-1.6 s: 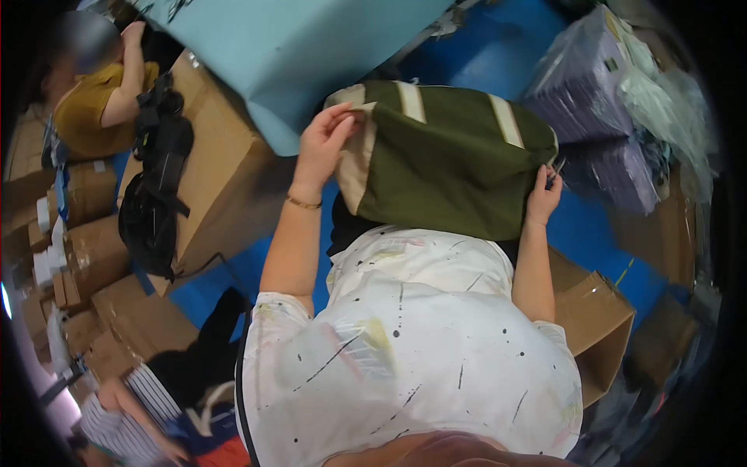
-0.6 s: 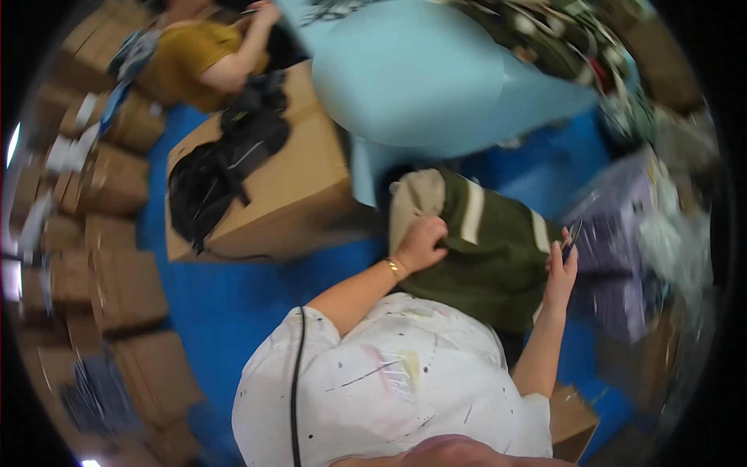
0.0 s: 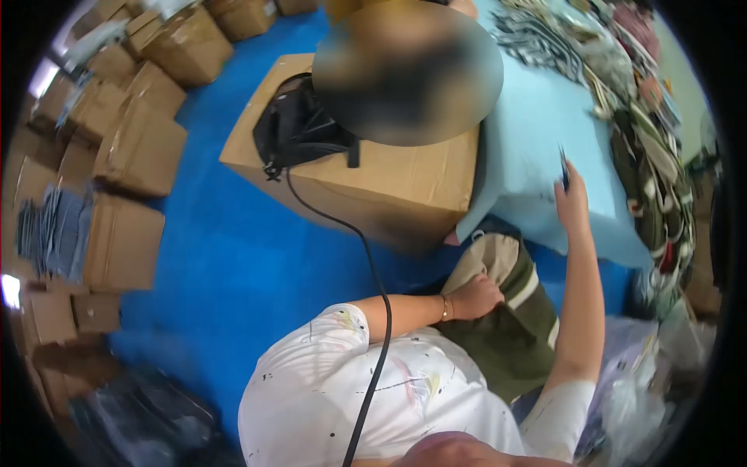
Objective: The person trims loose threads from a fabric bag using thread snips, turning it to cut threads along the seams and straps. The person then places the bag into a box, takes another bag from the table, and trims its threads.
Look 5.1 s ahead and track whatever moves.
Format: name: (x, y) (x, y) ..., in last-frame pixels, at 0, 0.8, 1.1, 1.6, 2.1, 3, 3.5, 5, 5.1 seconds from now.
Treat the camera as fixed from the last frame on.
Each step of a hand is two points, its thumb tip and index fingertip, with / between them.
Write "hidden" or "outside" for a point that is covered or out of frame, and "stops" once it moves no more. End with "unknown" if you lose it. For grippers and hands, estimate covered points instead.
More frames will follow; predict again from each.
olive green duffel bag with cream straps: (504, 313) (509, 335) (499, 338) outside hidden outside outside hidden hidden
blue and green thread snips: (565, 173) (552, 161) stops
left hand: (490, 305)/(498, 301) (451, 356)/(462, 354) (483, 334)/(497, 320) (519, 328)/(529, 321) (512, 364)/(519, 361) (501, 444)/(501, 445) (495, 436)/(495, 437) unknown
right hand: (558, 182)/(567, 160) (539, 305)/(539, 304) (522, 335)/(516, 328) outside/(613, 464) unknown

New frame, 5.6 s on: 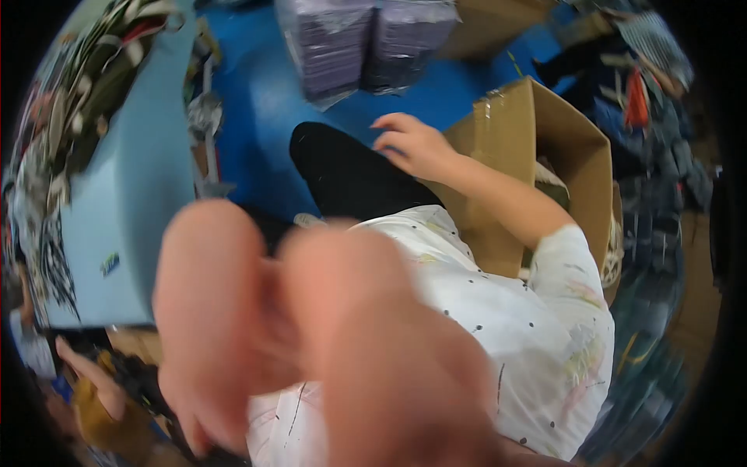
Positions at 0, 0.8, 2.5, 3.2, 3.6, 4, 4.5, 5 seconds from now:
olive green duffel bag with cream straps: hidden hidden hidden (218, 117) (355, 85) (227, 186) (229, 131) (235, 150)
left hand: outside (265, 224)/(263, 218) (118, 263)/(93, 279) (264, 202)/(219, 175) (320, 208)/(335, 170) (179, 234)/(189, 207) (195, 260)/(195, 232) (165, 257)/(158, 238)
right hand: (388, 152)/(382, 147) (310, 180)/(297, 164) unknown

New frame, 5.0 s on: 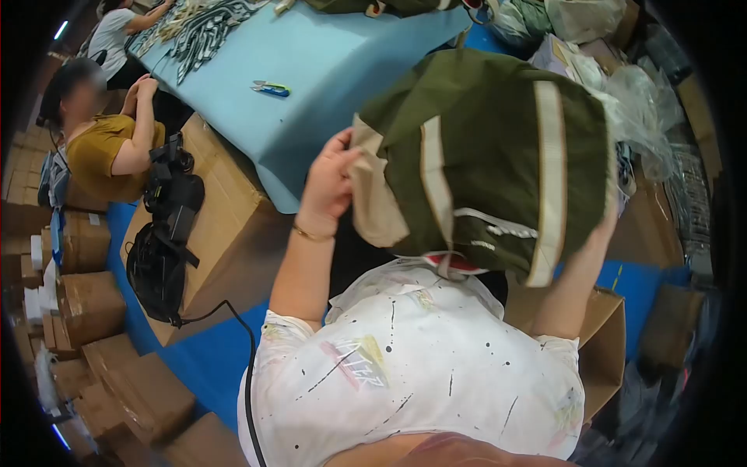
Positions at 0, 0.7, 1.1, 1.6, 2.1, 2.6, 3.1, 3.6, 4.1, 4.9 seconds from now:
olive green duffel bag with cream straps: (484, 163) (440, 193) (424, 196) (427, 195) (421, 197) (418, 192) (417, 191) (415, 193) (415, 199) (480, 184)
left hand: (357, 149)/(362, 131) (361, 195)/(353, 188) (334, 225)/(329, 221) (411, 253)/(417, 243) (376, 234)/(380, 223) (337, 198)/(334, 192) (327, 199)/(327, 192) (327, 209)/(327, 203) (342, 209)/(338, 196) (398, 169)/(395, 149)
right hand: (597, 170)/(584, 152) (523, 195)/(519, 189) (501, 226)/(507, 223) (507, 226)/(524, 216) (476, 256)/(479, 242) (436, 249)/(429, 219) (441, 238)/(434, 227) (434, 254)/(428, 226) (429, 265)/(422, 224) (508, 213)/(498, 179)

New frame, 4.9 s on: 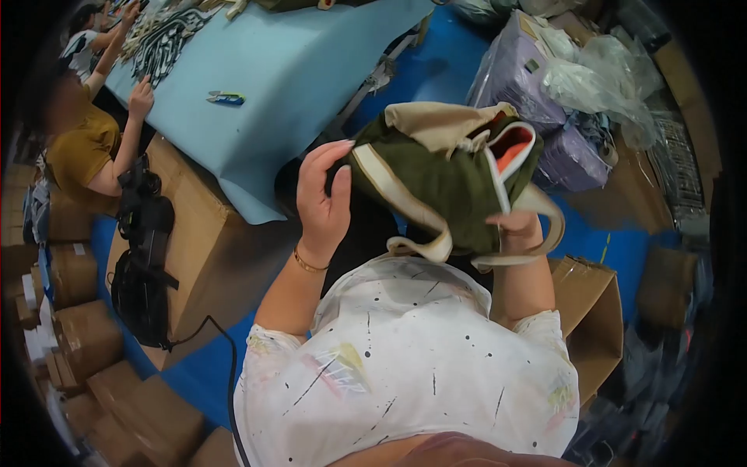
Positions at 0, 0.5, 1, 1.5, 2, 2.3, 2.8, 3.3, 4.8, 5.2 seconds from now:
olive green duffel bag with cream straps: (446, 175) (430, 232) (429, 173) (423, 173) (393, 179) (395, 181) (419, 191) (434, 192) (371, 191) (366, 200)
left hand: (354, 170)/(349, 149) (439, 217)/(432, 197) (346, 172)/(360, 145) (373, 201)/(381, 179) (415, 242)/(400, 210) (417, 239)/(403, 216) (383, 224)/(386, 208) (390, 243)/(396, 231) (391, 227)/(391, 220) (389, 237)/(387, 234)
right hand: (480, 204)/(466, 167) (445, 238)/(435, 229) (500, 218)/(488, 180) (444, 204)/(443, 172) (421, 269)/(424, 210) (418, 255)/(409, 225) (444, 236)/(441, 219) (434, 246)/(432, 232) (433, 236)/(428, 229) (435, 209)/(434, 203)

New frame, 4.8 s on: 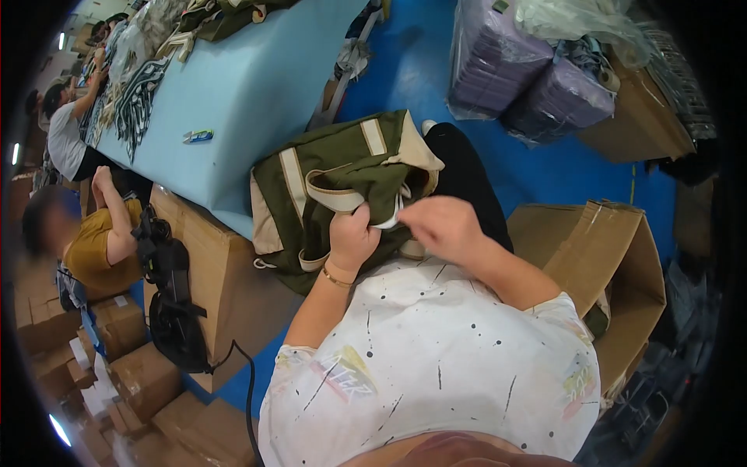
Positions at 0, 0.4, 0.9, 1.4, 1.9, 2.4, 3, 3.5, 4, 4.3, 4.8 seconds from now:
olive green duffel bag with cream straps: (341, 187) (340, 196) (356, 200) (343, 160) (362, 101) (356, 171) (336, 172) (335, 188) (332, 190) (326, 191) (325, 196)
left hand: (375, 217)/(373, 210) (372, 229)/(368, 226) (350, 214)/(357, 192) (377, 168)/(372, 146) (280, 153)/(284, 122) (341, 240)/(340, 225) (341, 269)/(335, 242) (337, 215)/(327, 192) (330, 230)/(316, 221) (328, 245)/(313, 238) (305, 239)/(303, 228)
right hand: (417, 217)/(407, 211) (417, 187)/(414, 180) (420, 226)/(417, 191) (437, 123)/(436, 91) (458, 153)/(458, 124) (407, 200)/(403, 170) (433, 237)/(405, 223) (383, 323)/(362, 312) (343, 305)/(332, 299) (338, 298)/(324, 294) (198, 156)/(189, 146)

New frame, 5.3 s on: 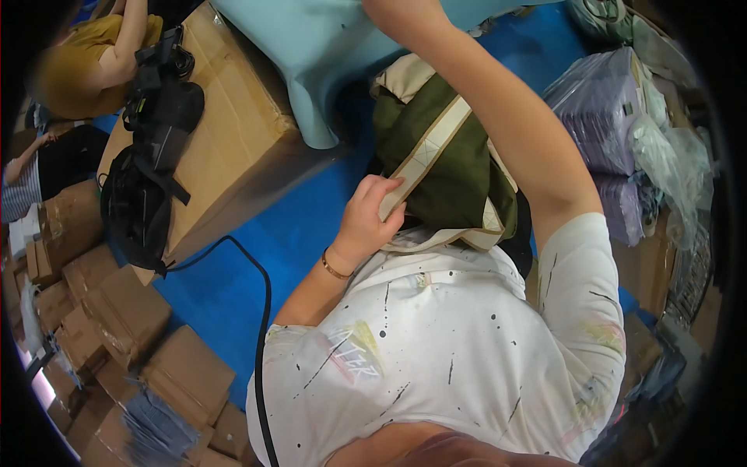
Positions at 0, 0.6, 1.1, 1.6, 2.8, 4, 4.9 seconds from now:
olive green duffel bag with cream straps: (441, 158) (473, 156) (488, 161) (482, 162) (482, 176) (501, 171) (500, 160)
blue and green thread snips: (415, 85) (468, 207) (465, 228) (465, 231) (520, 234) (562, 213) (553, 171)
left hand: (400, 205)/(398, 183) (426, 209)/(424, 202) (438, 221)/(435, 215) (435, 222)/(434, 219) (415, 243)/(442, 234) (468, 241)/(467, 239) (505, 234)/(513, 232)
right hand: (363, 5)/(370, 2) (468, 228)/(470, 210) (470, 249)/(472, 227) (471, 252)/(473, 230) (521, 243)/(510, 247) (571, 211)/(555, 213) (557, 169)/(540, 176)

